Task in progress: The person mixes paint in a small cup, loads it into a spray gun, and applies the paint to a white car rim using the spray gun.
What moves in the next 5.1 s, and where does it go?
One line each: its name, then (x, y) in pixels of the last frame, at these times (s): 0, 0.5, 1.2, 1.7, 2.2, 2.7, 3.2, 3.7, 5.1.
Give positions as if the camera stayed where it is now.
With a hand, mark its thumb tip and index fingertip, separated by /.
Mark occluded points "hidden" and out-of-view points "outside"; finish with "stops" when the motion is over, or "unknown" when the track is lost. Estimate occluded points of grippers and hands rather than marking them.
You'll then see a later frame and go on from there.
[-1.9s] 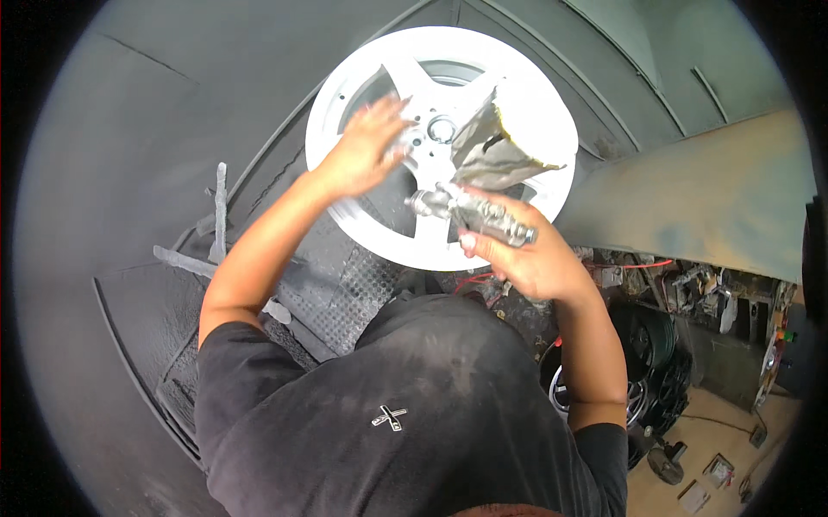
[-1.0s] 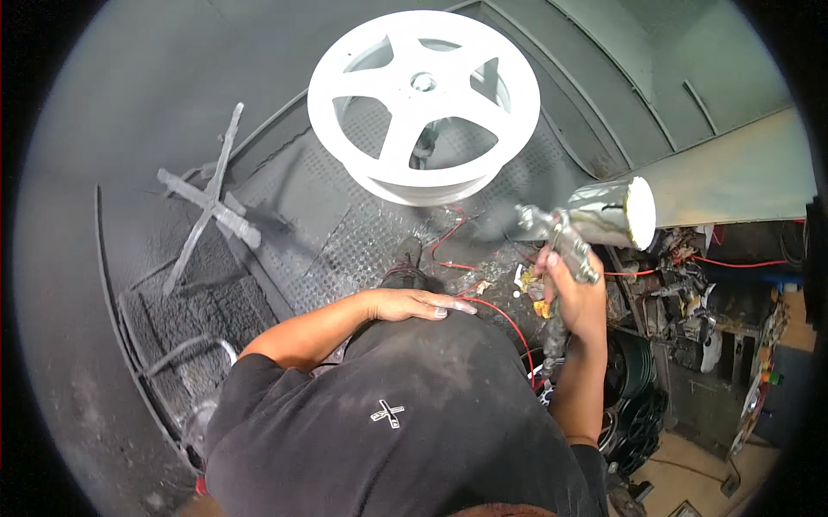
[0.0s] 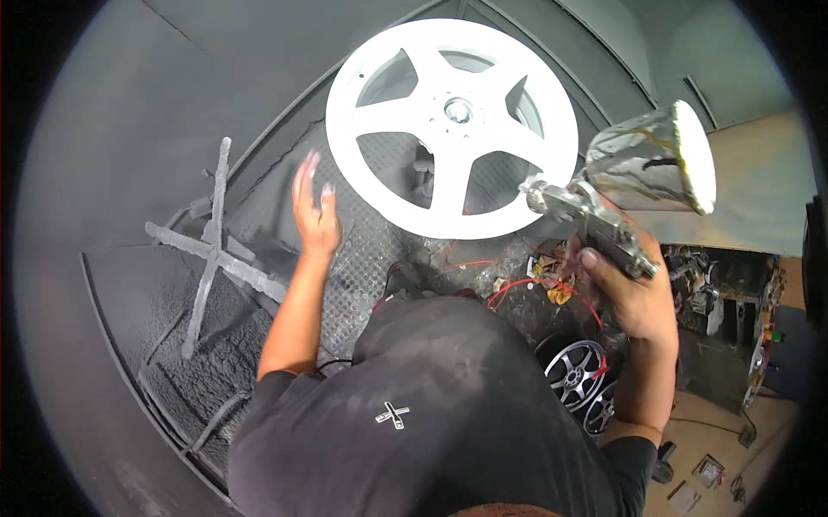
white five-spoke car rim: (455, 118) (455, 118) (449, 119) (449, 120) (447, 119) (450, 119) (448, 121) (444, 122) (434, 121)
metal spray gun with paint cup: (605, 207) (581, 199) (696, 196) (699, 187) (681, 189) (679, 196) (686, 186) (685, 227) (701, 240)
left hand: (337, 184)/(321, 158) (362, 102)/(353, 71) (333, 153)/(344, 158) (353, 193)/(366, 193) (394, 233)/(400, 234) (401, 225)/(408, 220) (434, 271)/(435, 270) (393, 223)/(401, 221) (400, 219)/(408, 219)
right hand: (581, 256)/(582, 197) (560, 254)/(557, 205) (678, 232)/(675, 172) (682, 231)/(682, 175) (667, 239)/(658, 178) (659, 246)/(651, 186) (665, 230)/(659, 169) (661, 266)/(661, 210) (677, 266)/(685, 229)

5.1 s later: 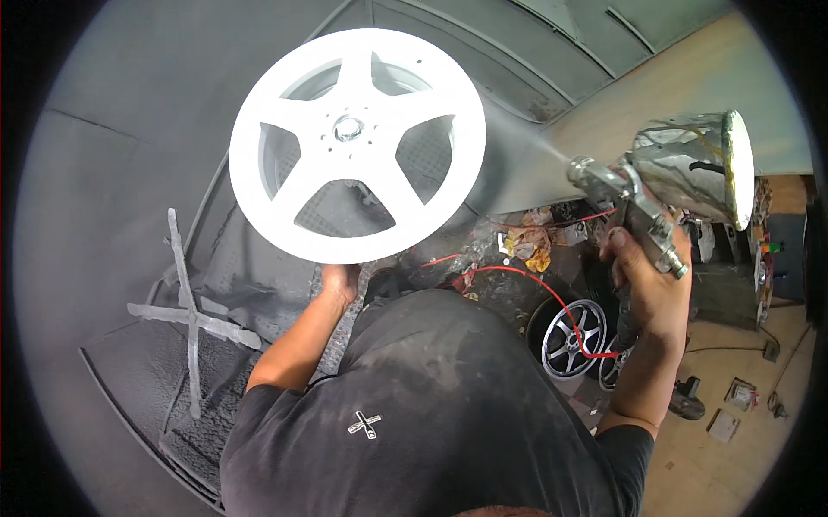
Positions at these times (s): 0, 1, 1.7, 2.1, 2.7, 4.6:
metal spray gun with paint cup: (640, 194) (631, 195) (597, 199) (629, 189) (629, 208) (613, 239)
left hand: (341, 241)/(352, 237) (335, 251)/(344, 245) (280, 219)/(288, 214) (317, 249)/(332, 244) (294, 230)/(309, 227) (319, 242)/(344, 239)
right hand: (612, 234)/(619, 184) (603, 230)/(610, 188) (575, 242)/(578, 193) (596, 222)/(608, 181) (605, 243)/(606, 194) (594, 289)/(583, 223)

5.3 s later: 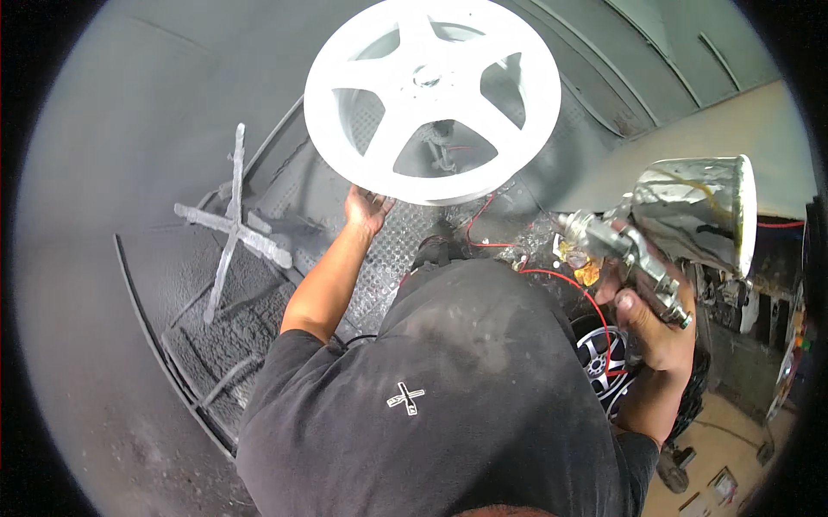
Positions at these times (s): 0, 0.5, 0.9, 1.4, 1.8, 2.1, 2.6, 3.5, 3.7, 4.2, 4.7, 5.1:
metal spray gun with paint cup: (640, 249) (603, 261) (659, 247) (620, 264) (656, 256) (591, 277) (658, 267) (653, 270) (652, 271) (590, 272) (659, 273) (596, 287)
left hand: (356, 178)/(371, 175) (354, 173)/(368, 167) (397, 196)/(406, 189) (410, 194)/(420, 189) (386, 181)/(401, 178) (421, 199)/(432, 194) (381, 183)/(389, 179) (387, 190)/(393, 184) (400, 192)/(408, 188) (444, 208)/(453, 201) (408, 198)/(414, 192) (432, 224)/(439, 220)
right hand: (621, 295)/(617, 235) (584, 313)/(576, 252) (622, 288)/(630, 231) (588, 314)/(594, 250) (627, 297)/(636, 241) (565, 335)/(566, 265) (626, 302)/(641, 249) (624, 306)/(636, 248) (621, 300)/(638, 247) (555, 328)/(569, 264) (628, 298)/(646, 250) (577, 336)/(568, 279)

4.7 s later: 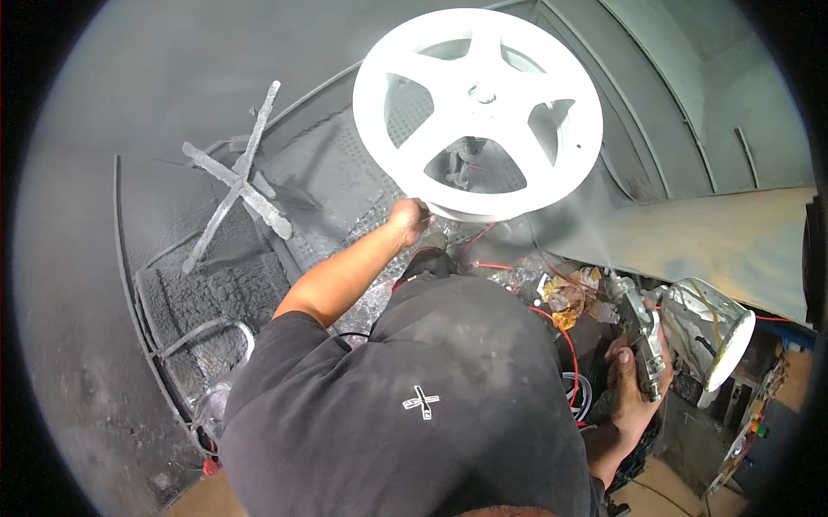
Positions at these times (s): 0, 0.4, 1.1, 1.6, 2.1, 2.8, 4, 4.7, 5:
metal spray gun with paint cup: (652, 331) (594, 331) (603, 294) (688, 88) (620, 33) (568, 55) (603, 9) (578, 44) (579, 59)
left hand: (423, 203)/(431, 199) (439, 233)/(446, 231) (436, 305)/(439, 293) (401, 239)/(396, 242) (387, 128)/(395, 134) (408, 181)/(416, 186) (405, 178)/(415, 183) (402, 161)/(411, 167) (409, 176)/(420, 182)
right hand: (623, 347)/(644, 309) (568, 371)/(571, 319) (579, 333)/(582, 285) (667, 101)/(657, 117) (600, 43)/(602, 56) (539, 84)/(547, 66) (588, 24)/(590, 33) (547, 63)/(558, 43) (544, 87)/(557, 65)

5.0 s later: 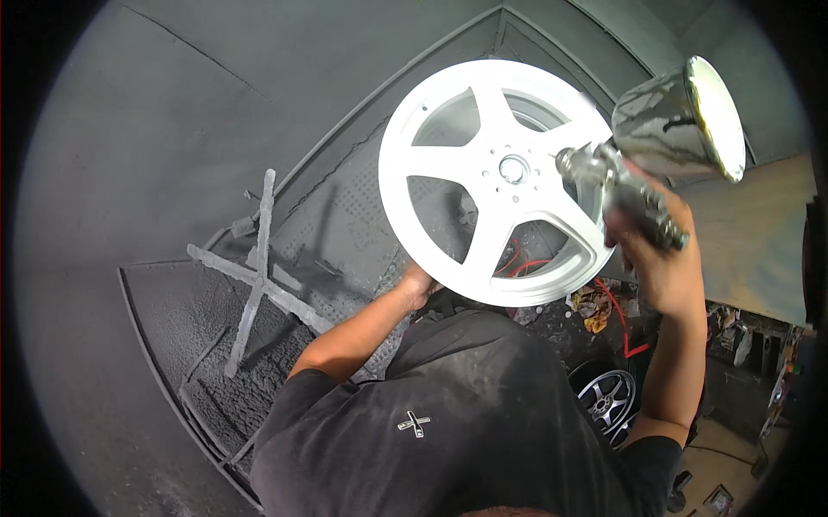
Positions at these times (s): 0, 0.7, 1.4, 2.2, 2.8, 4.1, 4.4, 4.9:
metal spray gun with paint cup: (634, 174) (651, 107) (619, 146) (650, 145) (631, 132) (638, 101) (635, 131) (624, 149)
left hand: (439, 253)/(450, 255) (413, 227)/(417, 227) (439, 258)/(447, 264) (422, 237)/(429, 237) (446, 265)/(454, 272) (415, 235)/(425, 237) (422, 236)/(433, 240) (453, 271)/(462, 278)
right hand: (607, 221)/(608, 173) (636, 136)/(634, 140) (594, 182)/(593, 142) (619, 178)/(621, 140) (612, 166)/(603, 153) (623, 128)/(621, 135) (617, 156)/(616, 160) (600, 184)/(600, 138)

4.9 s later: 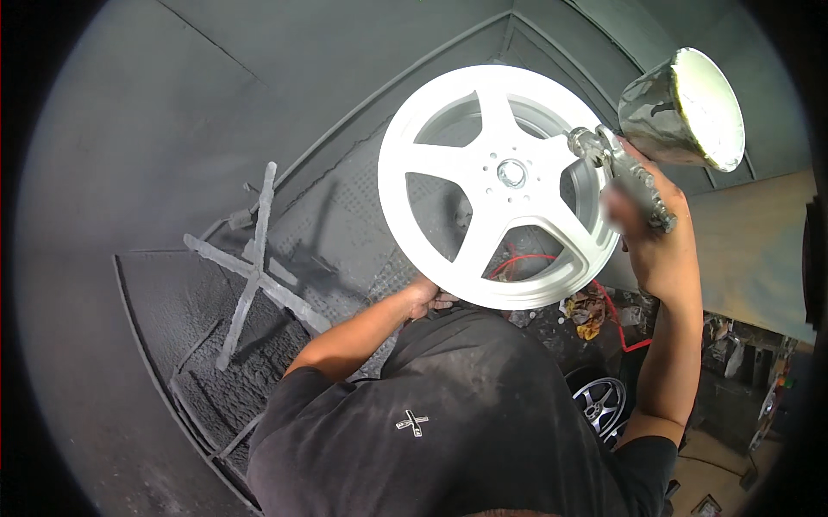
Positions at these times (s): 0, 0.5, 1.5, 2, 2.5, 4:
white five-spoke car rim: (507, 177) (514, 178) (554, 201) (518, 190) (514, 193) (553, 198)
metal spray gun with paint cup: (634, 162) (618, 199) (712, 340) (685, 372) (638, 358) (726, 330)
left hand: (452, 273)/(460, 280) (423, 236)/(430, 238) (451, 264)/(453, 263) (511, 346)/(507, 336) (479, 288)/(481, 273) (409, 215)/(411, 217)
right hand: (609, 193)/(611, 149) (593, 247)/(602, 189) (695, 372)/(702, 333) (665, 410)/(671, 367) (627, 401)/(618, 347) (706, 351)/(715, 319)

